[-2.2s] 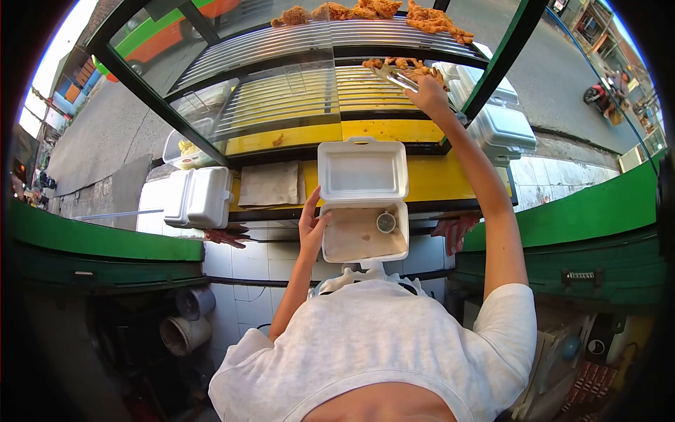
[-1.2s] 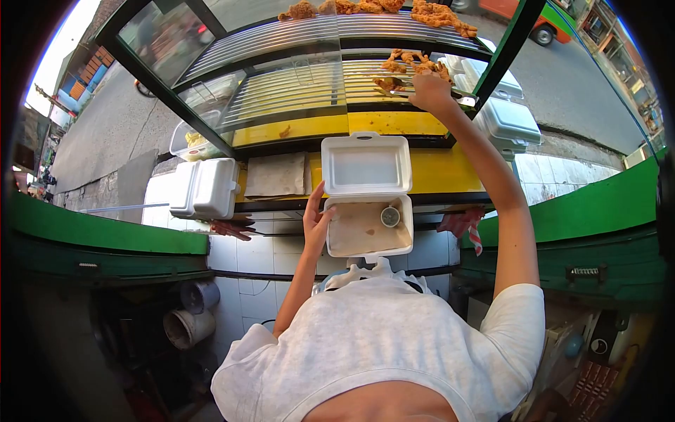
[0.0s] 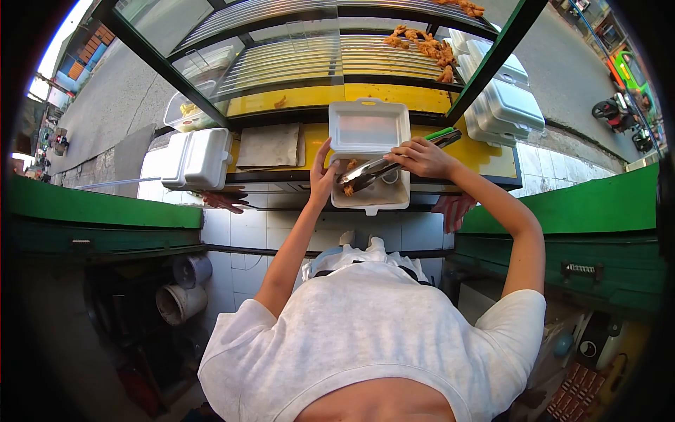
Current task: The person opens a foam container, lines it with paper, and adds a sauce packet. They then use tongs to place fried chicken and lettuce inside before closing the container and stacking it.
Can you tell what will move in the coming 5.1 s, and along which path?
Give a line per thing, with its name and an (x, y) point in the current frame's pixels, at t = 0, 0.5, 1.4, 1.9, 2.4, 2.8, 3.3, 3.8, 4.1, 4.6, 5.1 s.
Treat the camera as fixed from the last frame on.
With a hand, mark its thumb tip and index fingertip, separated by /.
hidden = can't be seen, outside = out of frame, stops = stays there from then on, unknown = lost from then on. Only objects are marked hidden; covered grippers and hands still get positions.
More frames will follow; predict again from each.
white foam clamshell container: (369, 155) (371, 155) (320, 188) (205, 258) (156, 235) (140, 179) (139, 140) (148, 128) stops
metal tongs with green handle: (401, 158) (405, 155) (375, 172) (235, 196) (177, 156) (172, 115) (184, 110) (187, 109) (180, 105) (150, 127) (147, 123)
small fried chicken piece: (349, 180) (351, 181) (319, 217) (218, 281) (166, 257) (144, 202) (138, 159) (144, 145) (143, 143) stops
pale cabbage leaf: hidden hidden hidden hidden hidden (194, 109) (194, 109) (194, 109) (190, 95) (156, 132) (153, 136)
left hand: (338, 164)/(330, 139) (340, 165)/(332, 141) (295, 214)/(273, 196) (201, 287)/(184, 279) (152, 260)/(140, 253) (131, 201)/(123, 192) (128, 155)/(124, 145) (136, 138)/(135, 126) stops
right hand: (403, 165)/(387, 154) (411, 160)/(394, 150) (384, 181)/(371, 167) (246, 212)/(244, 191) (180, 173)/(189, 150) (168, 128)/(186, 111) (176, 116)/(190, 103) (181, 112)/(190, 104) (174, 109)/(187, 101) (146, 132)/(155, 122) (142, 128)/(152, 118)

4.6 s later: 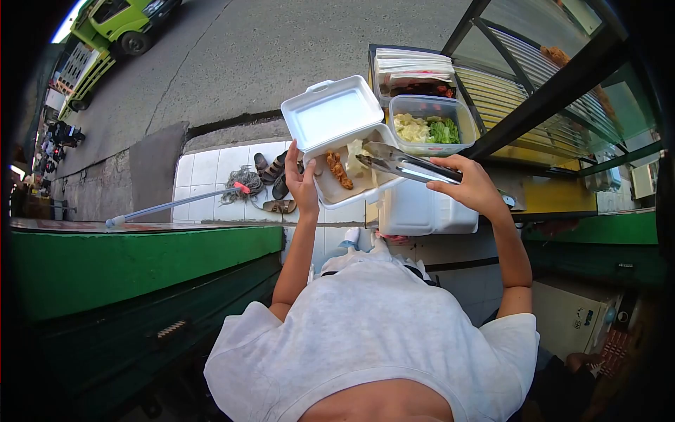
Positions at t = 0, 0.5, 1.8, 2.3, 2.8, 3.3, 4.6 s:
white foam clamshell container: (342, 140) (349, 140) (360, 137) (357, 138) (351, 137) (352, 135) (435, 186)
metal tongs with green handle: (430, 172) (446, 169) (490, 146) (481, 142) (469, 143) (452, 162) (511, 226)
small fried chicken piece: (339, 170) (343, 170) (350, 169) (349, 171) (344, 168) (345, 165) (411, 215)
pale cabbage leaf: (356, 157) (365, 167) (369, 169) (367, 169) (362, 166) (361, 169) (410, 218)
green lettuce leaf: (442, 131) (442, 131) (427, 116) (426, 124) (406, 118) (371, 156) (425, 214)
left hand: (315, 162)/(295, 141) (318, 161)/(299, 139) (326, 157)/(308, 133) (324, 158)/(303, 136) (318, 158)/(299, 136) (320, 154)/(300, 133) (394, 193)/(383, 157)
right hand: (434, 183)/(434, 164) (444, 181)/(445, 161) (484, 147)/(489, 138) (466, 142)/(473, 132) (476, 153)/(476, 141) (451, 174)/(450, 155) (504, 240)/(517, 226)

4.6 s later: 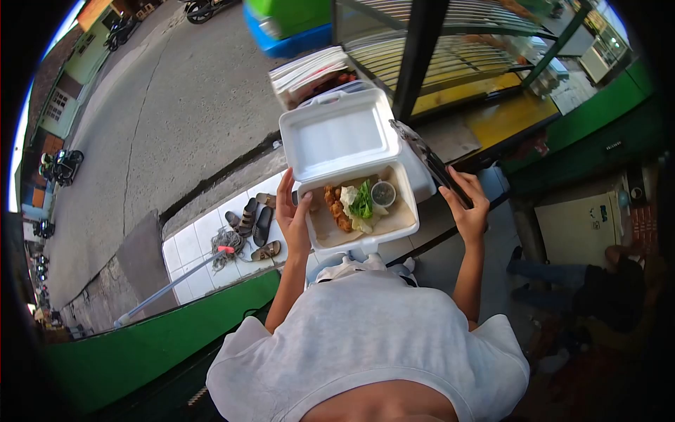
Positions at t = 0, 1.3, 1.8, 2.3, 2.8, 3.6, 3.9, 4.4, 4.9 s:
white foam clamshell container: (348, 172) (543, 133) (527, 132) (526, 137) (523, 137) (522, 139) (525, 134) (529, 126) (534, 122)
metal tongs with green handle: (438, 171) (589, 145) (568, 102) (553, 78) (567, 88) stops
small fried chicken piece: (337, 209) (538, 149) (529, 153) (533, 158) (529, 157) (528, 162) (530, 157) (533, 148) (537, 144)
pale cabbage leaf: (355, 211) (544, 153) (534, 152) (536, 153) (533, 152) (532, 156) (534, 152) (537, 144) (541, 141)
green lettuce leaf: (363, 200) (547, 151) (535, 148) (535, 149) (532, 148) (532, 151) (534, 147) (538, 140) (542, 137)
sliding glass door panel: hidden (503, 36) (503, 36) (503, 36) (503, 36) (515, 41) (533, 41) (554, 46) (567, 50)
left hand: (311, 196)/(289, 170) (530, 135)/(523, 116) (521, 146)/(509, 130) (527, 157)/(514, 148) (523, 157)/(509, 148) (522, 162)/(508, 152) unknown
right hand: (444, 189)/(451, 167) (574, 162)/(579, 153) (537, 116)/(536, 107) (487, 79)/(484, 74) (499, 88)/(494, 84) (507, 62)/(509, 61) (520, 61)/(520, 60) (537, 60)/(536, 60) (544, 62)/(545, 62)

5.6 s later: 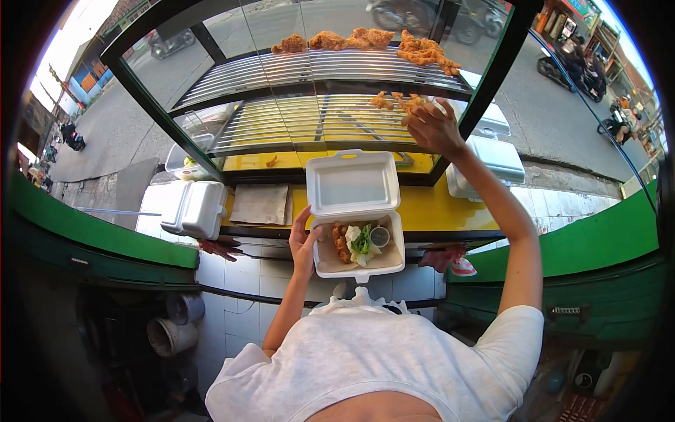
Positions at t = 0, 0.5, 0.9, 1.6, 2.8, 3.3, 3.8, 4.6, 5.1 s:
white foam clamshell container: (355, 214) (361, 220) (361, 213) (363, 221) (366, 215) (366, 216) (367, 216) (419, 222) (417, 222)
small fried chicken piece: (341, 243) (346, 242) (351, 223) hidden hidden hidden hidden hidden hidden
pale cabbage leaf: (358, 245) (360, 245) (364, 221) hidden hidden hidden hidden hidden hidden
green lettuce leaf: (363, 239) (366, 241) (370, 221) hidden hidden hidden hidden hidden hidden
sliding glass door panel: (390, 87) (375, 97) stops
left hand: (321, 231)/(309, 207) (330, 229)/(322, 208) (331, 209)/(322, 200) (337, 216)/(325, 206) (342, 221)/(327, 211) (339, 217)/(325, 207) (337, 215)/(326, 206) (402, 239)/(380, 204) (375, 229)/(358, 212)
right hand: (409, 128)/(404, 126) (364, 172)/(367, 158) (371, 179)/(376, 173) (372, 245)/(371, 242) (393, 222)/(396, 219) (388, 227)/(388, 222) (385, 231)/(390, 221) (429, 234)/(440, 232) (440, 226)/(442, 220)

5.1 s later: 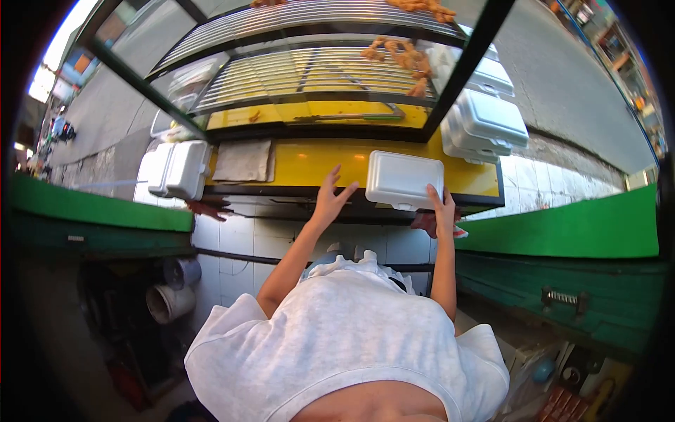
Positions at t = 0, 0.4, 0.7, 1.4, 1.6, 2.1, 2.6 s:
white foam clamshell container: (405, 180) (382, 183) (365, 178) (356, 172) (352, 173) (229, 162) (219, 159)
stack of brown paper sheets: (244, 161) (244, 161) (248, 161) (317, 161) stops
left hand: (356, 186)/(341, 167) (250, 175)/(232, 171) (225, 164)/(209, 161) (309, 172)/(284, 154) (312, 166)/(284, 151) (220, 180)/(210, 166) (219, 186)/(215, 170)
right hand: (429, 186)/(434, 181) (408, 183)/(415, 174) (394, 178)/(399, 172) (384, 182)/(392, 177) (379, 183)/(389, 177) (250, 157)/(268, 150) (235, 162)/(243, 143)

